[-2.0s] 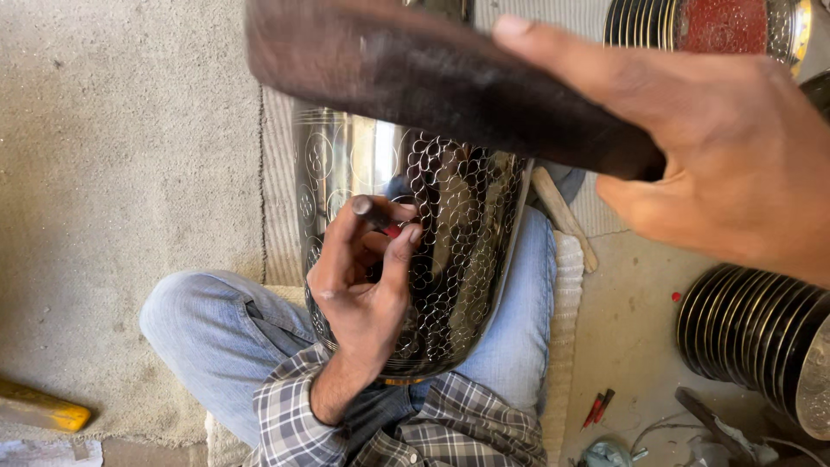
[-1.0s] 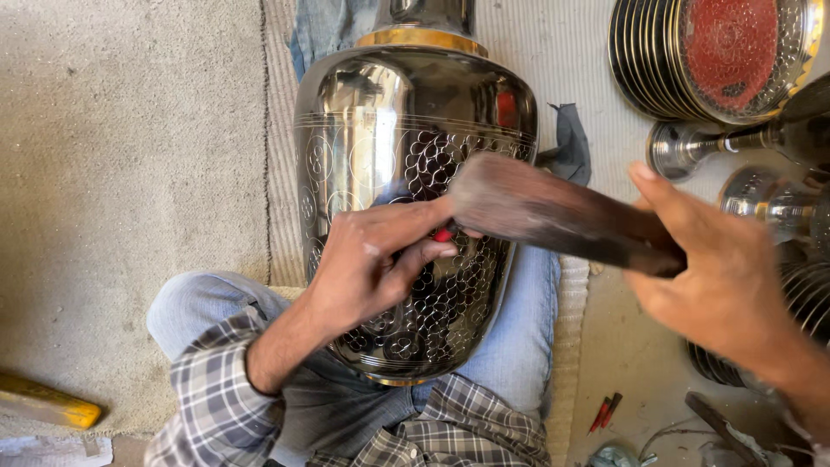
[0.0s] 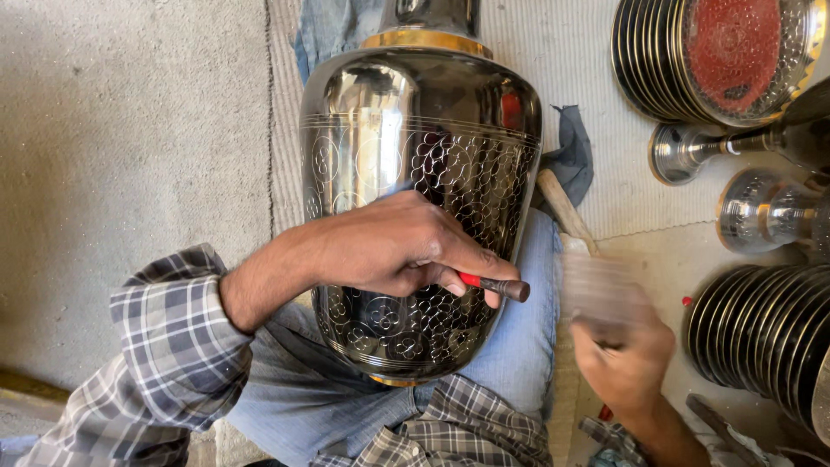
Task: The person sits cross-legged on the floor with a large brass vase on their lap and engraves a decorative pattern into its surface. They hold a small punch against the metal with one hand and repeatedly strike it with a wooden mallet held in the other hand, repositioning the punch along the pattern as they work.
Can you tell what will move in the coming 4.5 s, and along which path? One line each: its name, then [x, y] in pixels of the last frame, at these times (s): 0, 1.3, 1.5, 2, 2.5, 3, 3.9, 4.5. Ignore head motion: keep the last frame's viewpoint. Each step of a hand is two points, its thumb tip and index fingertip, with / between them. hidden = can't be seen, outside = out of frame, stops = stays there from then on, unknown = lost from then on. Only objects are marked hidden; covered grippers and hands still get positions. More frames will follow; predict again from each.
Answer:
small metal punch with red band: [493, 285] [372, 233] [386, 229] [447, 239] [472, 267] [460, 293] hidden hidden
dark wooden mallet stick: [604, 301] [438, 145] [459, 160] [608, 196] [629, 263] [543, 313] [562, 288] [558, 287]
left hand: [442, 279]/[511, 273] [397, 245]/[357, 201] [408, 241]/[385, 196] [439, 259]/[458, 208] [443, 268]/[493, 249] [416, 281]/[481, 287] [241, 361]/[240, 352] [236, 344]/[235, 338]
right hand: [584, 317]/[603, 284] [569, 172]/[476, 97] [580, 190]/[487, 118] [624, 271]/[671, 177] [592, 307]/[614, 274] [578, 330]/[589, 301] [551, 302]/[555, 295] [540, 303]/[554, 300]

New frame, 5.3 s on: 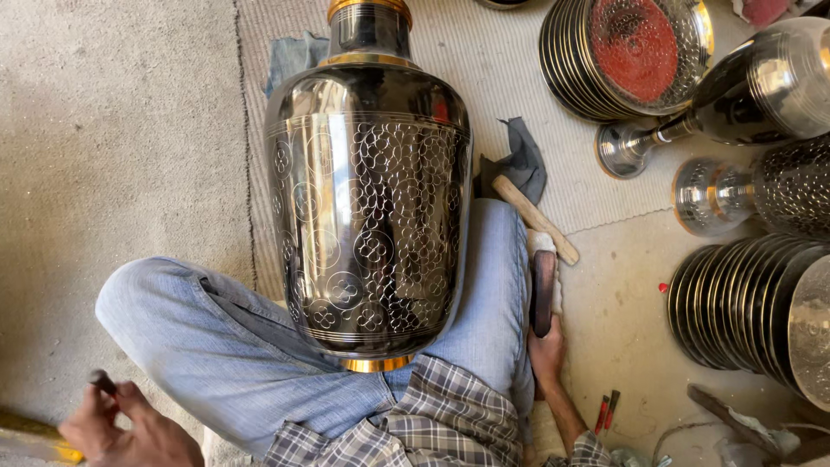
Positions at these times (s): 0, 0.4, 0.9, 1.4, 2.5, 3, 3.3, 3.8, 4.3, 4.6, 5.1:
small metal punch with red band: [106, 387] [268, 256] [357, 207] [398, 219] [343, 244] [354, 260] [360, 239] [374, 233] [418, 252] [428, 265] [452, 277]
dark wooden mallet stick: [542, 293] [562, 302] [569, 266] [605, 206] [383, 156] [393, 195] [440, 174] [579, 100] [525, 250] [675, 280] [546, 314]
left hand: [123, 395]/[119, 394] [297, 271]/[263, 240] [372, 232]/[350, 180] [400, 246]/[408, 185] [369, 249]/[329, 225] [372, 257]/[323, 244] [381, 247]/[345, 211] [392, 251]/[374, 206] [414, 267]/[437, 222] [404, 277]/[444, 243] [426, 288]/[477, 264]
right hand: [529, 313]/[538, 307] [542, 325]/[567, 283] [531, 326]/[544, 290] [555, 276]/[577, 237] [505, 183]/[395, 108] [533, 187]/[392, 168] [560, 197]/[457, 132] [571, 195]/[543, 151] [572, 296]/[566, 241] [573, 319]/[589, 273] [540, 345]/[581, 309]

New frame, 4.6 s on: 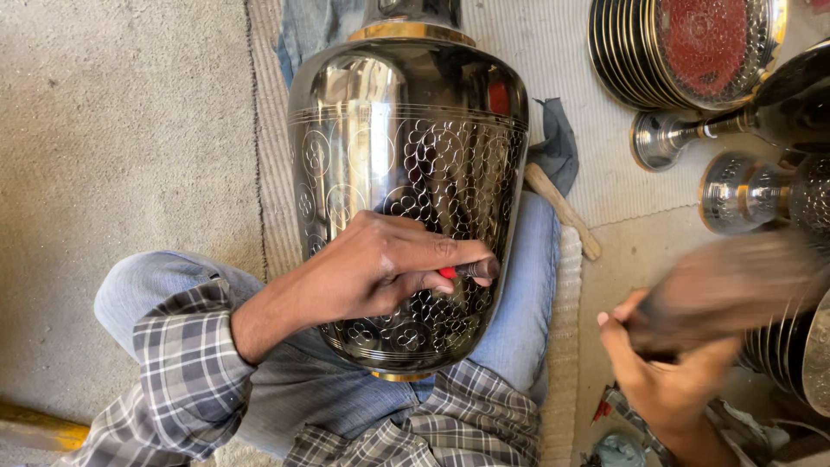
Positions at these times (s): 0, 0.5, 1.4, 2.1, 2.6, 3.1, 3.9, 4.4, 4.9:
small metal punch with red band: [466, 271] [487, 282] [395, 228] [415, 251] [471, 280] [485, 281] [474, 272] [402, 250] [439, 255]
dark wooden mallet stick: [720, 298] [567, 313] [571, 270] [523, 218] [640, 281] [571, 320] [596, 278] [558, 198] [542, 234]
left hand: [434, 279]/[489, 252] [457, 291]/[517, 272] [413, 247]/[404, 196] [426, 262]/[419, 222] [425, 281]/[489, 264] [459, 287]/[510, 270] [419, 283]/[489, 251] [420, 261]/[401, 226] [437, 266]/[449, 230]
right hand: [600, 323]/[628, 283] [557, 341]/[608, 313] [555, 302]/[605, 260] [602, 248]/[564, 168] [570, 329]/[591, 299] [548, 349]/[619, 315] [565, 319]/[603, 289] [596, 263]/[636, 190] [603, 287]/[586, 210]

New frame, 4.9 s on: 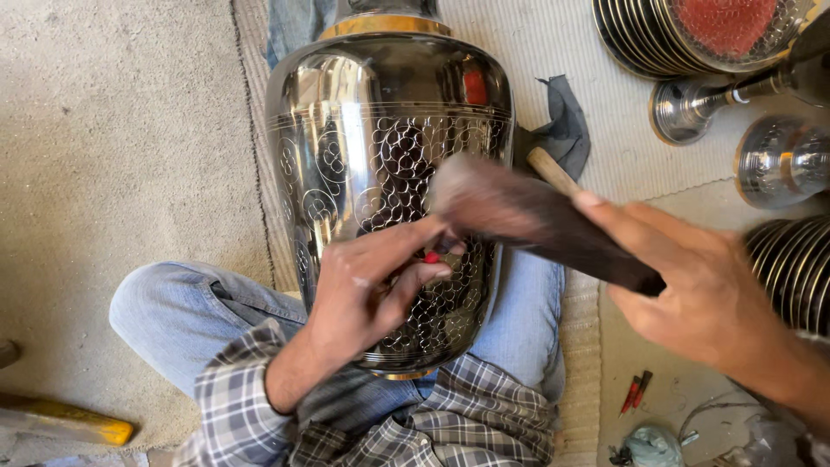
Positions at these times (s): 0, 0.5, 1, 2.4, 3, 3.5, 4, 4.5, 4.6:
small metal punch with red band: [436, 250] [487, 283] [494, 280] [440, 241] [374, 248] [413, 239] [454, 229] [497, 283] [496, 277]
dark wooden mallet stick: [545, 223] [619, 293] [564, 315] [571, 212] [479, 191] [472, 219] [573, 228] [645, 318] [635, 310]
left hand: [435, 261]/[444, 225] [460, 290]/[510, 273] [466, 294]/[519, 270] [429, 255]/[452, 221] [403, 254]/[377, 228] [407, 262]/[387, 250] [450, 245]/[473, 209] [443, 279]/[519, 271] [453, 276]/[522, 263]
right hand: [615, 275]/[587, 195] [572, 332]/[654, 283] [546, 342]/[595, 304] [585, 274]/[612, 181] [622, 210]/[516, 151] [616, 234]/[501, 162] [599, 284]/[615, 211] [582, 321]/[602, 314] [578, 319]/[597, 309]

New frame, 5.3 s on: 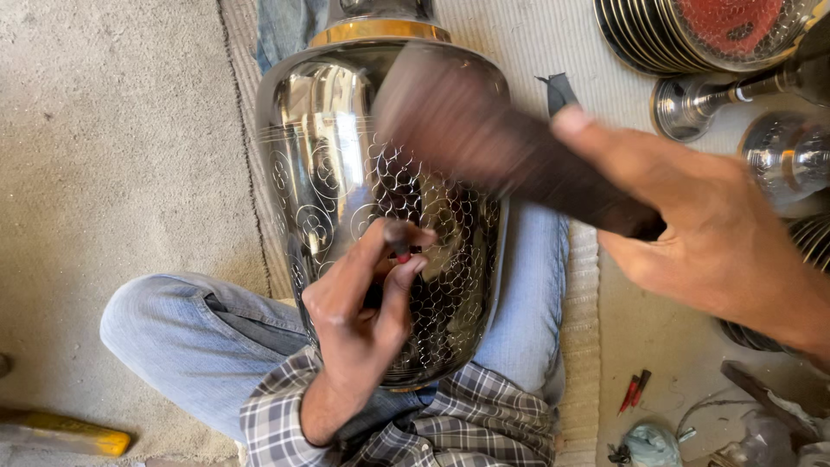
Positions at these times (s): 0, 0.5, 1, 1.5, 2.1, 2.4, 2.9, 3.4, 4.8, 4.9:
small metal punch with red band: [399, 246] [379, 249] [359, 251] [463, 242] [481, 266] [493, 303] [493, 298] [480, 251] [445, 240] [460, 249]
dark wooden mallet stick: [512, 145] [458, 224] [474, 211] [652, 273] [572, 290] [635, 361] [697, 381] [655, 252] [763, 179] [584, 242]
left hand: [413, 252]/[404, 216] [402, 266]/[380, 255] [387, 254]/[353, 235] [451, 260]/[491, 222] [443, 270]/[505, 256] [442, 300]/[523, 301] [462, 302]/[530, 295] [423, 256]/[498, 228] [432, 255]/[462, 208] [437, 256]/[485, 227]
right hand: [593, 225]/[570, 124] [632, 219]/[459, 173] [621, 243]/[505, 169] [578, 343]/[601, 298] [595, 335]/[623, 299] [561, 339]/[616, 320] [590, 341]/[710, 351] [585, 303]/[635, 269] [657, 260]/[706, 207] [636, 282]/[678, 242]

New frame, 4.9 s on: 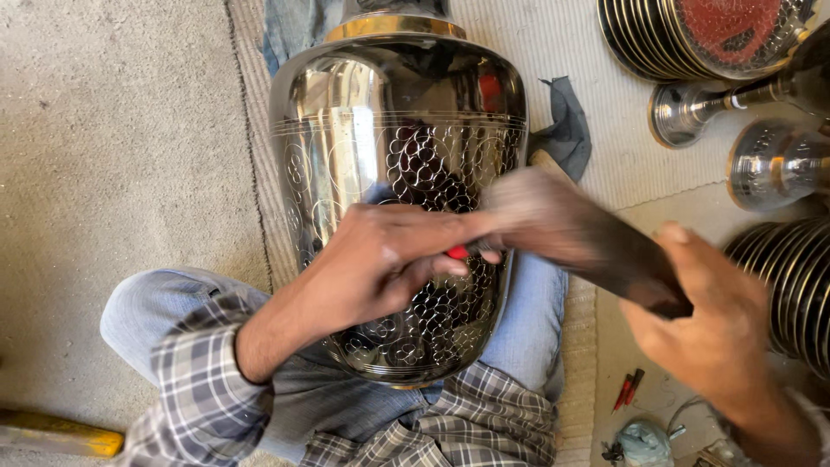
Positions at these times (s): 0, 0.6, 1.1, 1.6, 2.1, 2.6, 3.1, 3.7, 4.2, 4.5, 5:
small metal punch with red band: [469, 248] [500, 297] [497, 270] [482, 253] [408, 243] [469, 281] [481, 327] [491, 327] [489, 323] [485, 328] [440, 232]
dark wooden mallet stick: [586, 243] [578, 308] [655, 291] [591, 278] [608, 278] [706, 378] [615, 384] [565, 357] [675, 402] [596, 379] [600, 279]
left hand: [445, 254]/[496, 226] [455, 284]/[532, 288] [461, 272]/[528, 257] [460, 248]/[508, 238] [422, 273]/[417, 216] [442, 285]/[492, 262] [433, 310]/[502, 323] [457, 327]/[519, 334] [446, 315]/[511, 322] [449, 313]/[514, 324] [447, 260]/[442, 198]
right hand: [636, 282]/[680, 243] [566, 328]/[616, 309] [600, 316]/[645, 271] [589, 309]/[638, 280] [538, 326]/[569, 299] [607, 372]/[736, 358] [557, 361]/[581, 352] [556, 363]/[590, 362] [573, 361]/[651, 358] [553, 363]/[561, 360] [538, 315]/[568, 297]

